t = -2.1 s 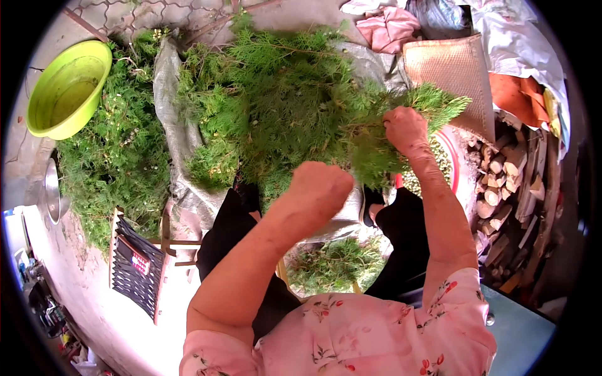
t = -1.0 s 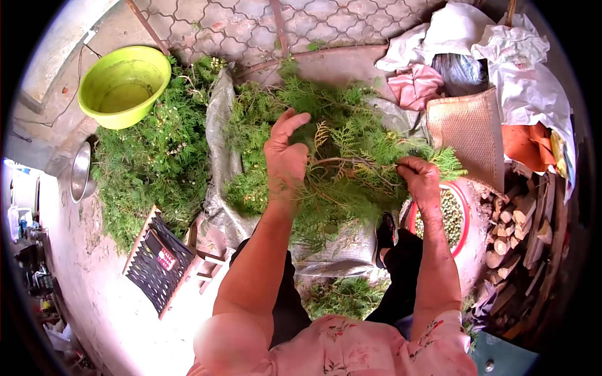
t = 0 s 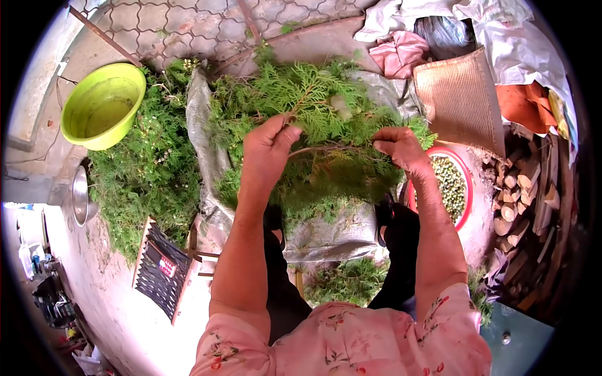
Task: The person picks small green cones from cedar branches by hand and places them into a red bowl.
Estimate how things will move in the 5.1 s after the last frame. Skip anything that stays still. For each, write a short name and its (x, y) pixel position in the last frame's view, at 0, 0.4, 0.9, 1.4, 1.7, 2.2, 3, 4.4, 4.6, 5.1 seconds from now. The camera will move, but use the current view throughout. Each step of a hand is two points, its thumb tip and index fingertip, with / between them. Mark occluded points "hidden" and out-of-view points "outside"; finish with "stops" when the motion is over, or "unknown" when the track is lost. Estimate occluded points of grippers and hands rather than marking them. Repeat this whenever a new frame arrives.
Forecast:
green cedar branch: (334, 150) (315, 151) (293, 160) (301, 170) (315, 185) (341, 198) (352, 251) (352, 257) (350, 257) (364, 264)
left hand: (297, 130)/(294, 124) (279, 119)/(278, 125) (241, 109)/(240, 119) (251, 120)/(254, 128) (282, 140)/(289, 143) (326, 187)/(329, 186) (362, 251)/(360, 245) (360, 262)/(360, 259) (358, 261)/(356, 263) (368, 266)/(361, 258)
right hand: (375, 144)/(372, 141) (361, 145)/(357, 143) (336, 175)/(336, 156) (328, 195)/(332, 182) (345, 204)/(340, 200) (379, 263)/(375, 253) (371, 259)/(378, 245) (375, 259)/(370, 253) (374, 260)/(367, 256) (417, 253)/(408, 253)

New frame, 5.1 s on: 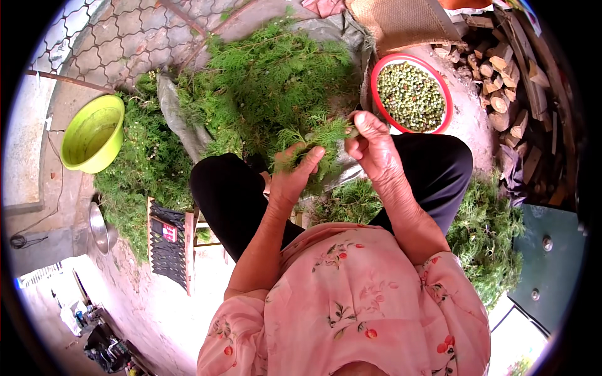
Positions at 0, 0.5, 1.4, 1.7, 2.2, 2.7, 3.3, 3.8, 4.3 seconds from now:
green cedar branch: (312, 146) (307, 151) (308, 149) (308, 138) (306, 128) (306, 134) (317, 125) (318, 102) (302, 108)
left hand: (318, 148)/(316, 148) (322, 149)/(321, 155) (303, 140)/(300, 143) (298, 130)/(303, 141) (290, 114)/(295, 126) (277, 134)/(291, 135) (269, 153)/(249, 147) (308, 131)/(304, 121) (309, 125)/(300, 124)
right hand: (359, 115)/(353, 121) (321, 146)/(316, 135) (412, 99)/(413, 101) (438, 105)/(432, 101) (316, 158)/(314, 171) (312, 157)/(316, 160) (337, 154)/(348, 137) (341, 152)/(342, 134) (334, 160)/(325, 148)

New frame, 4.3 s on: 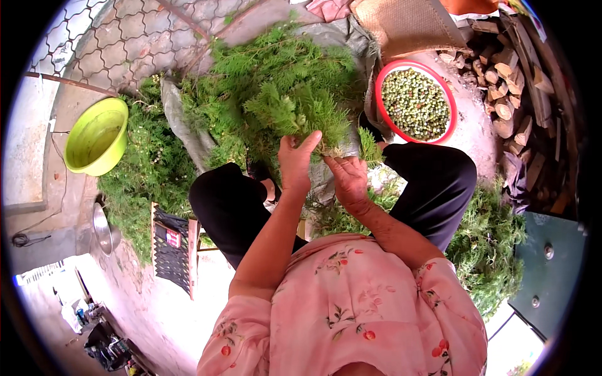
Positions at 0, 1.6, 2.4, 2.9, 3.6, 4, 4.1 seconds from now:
green cedar branch: (306, 118) (309, 139) (319, 144) (322, 143) (315, 145) (328, 145) (332, 145)
left hand: (313, 135)/(304, 133) (320, 151)/(319, 154) (325, 154)/(328, 154) (316, 148)/(320, 155) (295, 144)/(305, 146) (333, 150)/(334, 158) (331, 149)/(332, 153)
right hand: (338, 171)/(329, 159) (325, 153)/(334, 134) (333, 146)/(330, 139) (346, 140)/(341, 137) (335, 167)/(331, 173) (327, 176)/(323, 161) (328, 174)/(324, 160)

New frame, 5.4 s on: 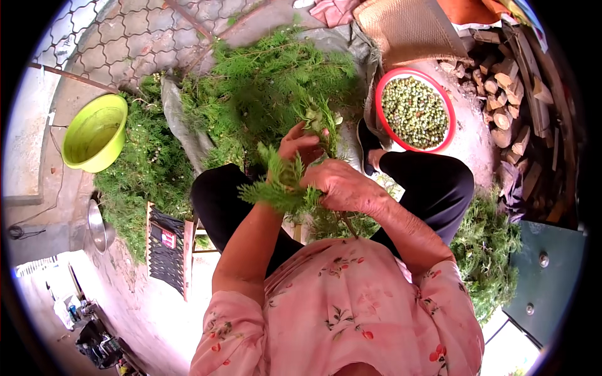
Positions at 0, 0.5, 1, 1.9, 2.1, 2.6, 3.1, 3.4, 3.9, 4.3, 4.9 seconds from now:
green cedar branch: (303, 160) (270, 108) (260, 72) (255, 55) (245, 51) (253, 57) (259, 58) (257, 59) (261, 60) (260, 64) (258, 71)
handful of small green cones: hidden hidden hidden (240, 100) (239, 103) (281, 59) (279, 60) (277, 61) (275, 62) hidden hidden
left hand: (310, 132)/(313, 122) (270, 94)/(270, 81) (254, 66)/(260, 60) (249, 55)/(253, 53) (244, 56)/(246, 52) (256, 59)/(256, 56) (267, 56)/(266, 52) (265, 56)/(268, 55) (265, 56)/(267, 53) (264, 60)/(265, 57) (268, 61)/(269, 57)
right hand: (305, 199)/(301, 184) (307, 172)/(289, 155) (287, 127)/(282, 119) (236, 111)/(239, 99) (239, 108)/(237, 94) (262, 63)/(268, 52) (274, 56)/(277, 53) (275, 55)/(275, 54) stops

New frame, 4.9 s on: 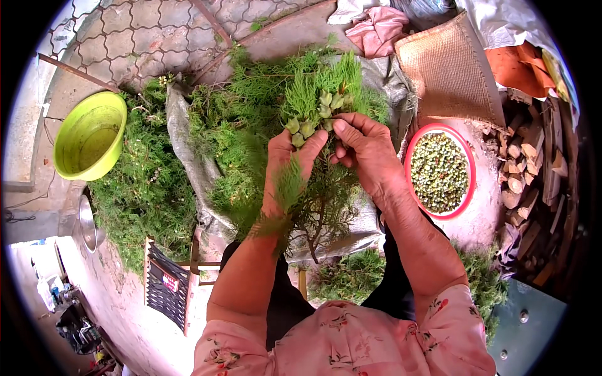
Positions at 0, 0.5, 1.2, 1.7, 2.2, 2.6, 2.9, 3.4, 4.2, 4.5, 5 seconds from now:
green cedar branch: (306, 141) (305, 142) (303, 144) (307, 142) (312, 135) (309, 138) (319, 126) (322, 123) (314, 117) (303, 124) (268, 139)
left hand: (322, 131)/(323, 124) (317, 131)/(319, 128) (321, 132)/(326, 127) (313, 129)/(314, 121) (298, 118)/(293, 114) (282, 112)/(287, 102) (236, 100)/(236, 89) (295, 143)/(291, 141) (289, 115)/(295, 113) (291, 117)/(292, 114) (311, 128)/(308, 119)
right hand: (337, 123)/(331, 125) (324, 134)/(323, 128) (337, 126)/(330, 129) (347, 118)/(337, 124) (313, 158)/(317, 160) (314, 151)/(315, 153) (332, 129)/(335, 133) (336, 129)/(336, 134) (317, 140)/(317, 144) (310, 148)/(309, 150) (330, 123)/(329, 114)

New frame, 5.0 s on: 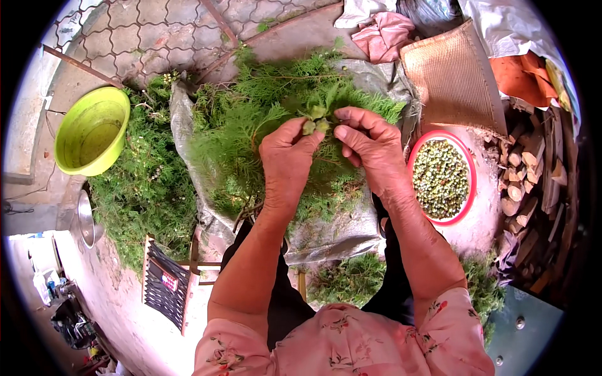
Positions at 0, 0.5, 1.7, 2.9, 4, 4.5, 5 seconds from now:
green cedar branch: (277, 141) (276, 143) (281, 147) (272, 149) (324, 140) (332, 143) (319, 133)
handful of small green cones: hidden hidden hidden (359, 135) (458, 159) hidden hidden
left hand: (320, 132)/(318, 123) (326, 134)/(328, 131) (326, 136)/(330, 133) (333, 142)/(328, 143) (318, 123)/(317, 122) (327, 128)/(324, 128) (338, 132)/(336, 127)
right hand: (340, 127)/(339, 118) (332, 133)/(333, 121) (340, 126)/(333, 120) (334, 134)/(338, 131) (469, 145)/(464, 146) (476, 140)/(472, 135) (387, 132)/(387, 120)

